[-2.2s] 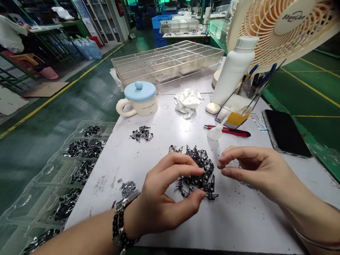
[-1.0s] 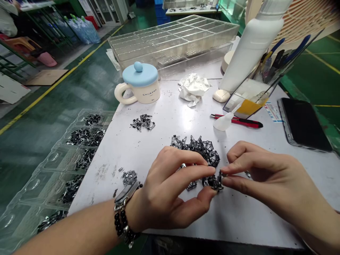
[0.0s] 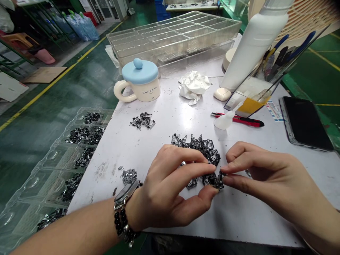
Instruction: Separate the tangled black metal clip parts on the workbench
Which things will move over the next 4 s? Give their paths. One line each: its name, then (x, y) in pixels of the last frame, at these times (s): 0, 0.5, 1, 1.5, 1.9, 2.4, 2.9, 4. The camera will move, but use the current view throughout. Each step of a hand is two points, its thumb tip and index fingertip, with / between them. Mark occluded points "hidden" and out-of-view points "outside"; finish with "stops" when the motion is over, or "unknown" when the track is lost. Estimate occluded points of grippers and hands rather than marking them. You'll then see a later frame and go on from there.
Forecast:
left hand: (211, 184)/(215, 169) (212, 186)/(213, 169) (212, 186)/(215, 172) (214, 186)/(216, 172) (210, 186)/(215, 168) (214, 196)/(216, 163) (223, 181)/(219, 184) (222, 185)/(212, 185)
right hand: (224, 183)/(224, 177) (224, 184)/(226, 176) (230, 195)/(227, 180) (229, 185)/(233, 175) (227, 186)/(229, 151) (226, 182)/(231, 168) (220, 182)/(224, 174) (218, 182)/(222, 177)

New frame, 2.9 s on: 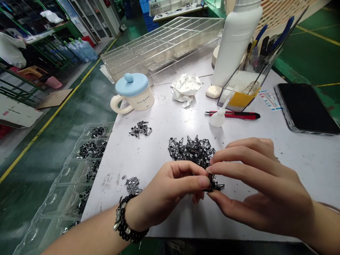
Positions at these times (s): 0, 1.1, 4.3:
black metal clip: (209, 182) (208, 185) (186, 180)
left hand: (212, 181)/(210, 184) (214, 185)/(205, 185) (192, 172)/(180, 178)
right hand: (211, 182)/(213, 174) (210, 182)/(212, 177) (291, 58)/(324, 27)

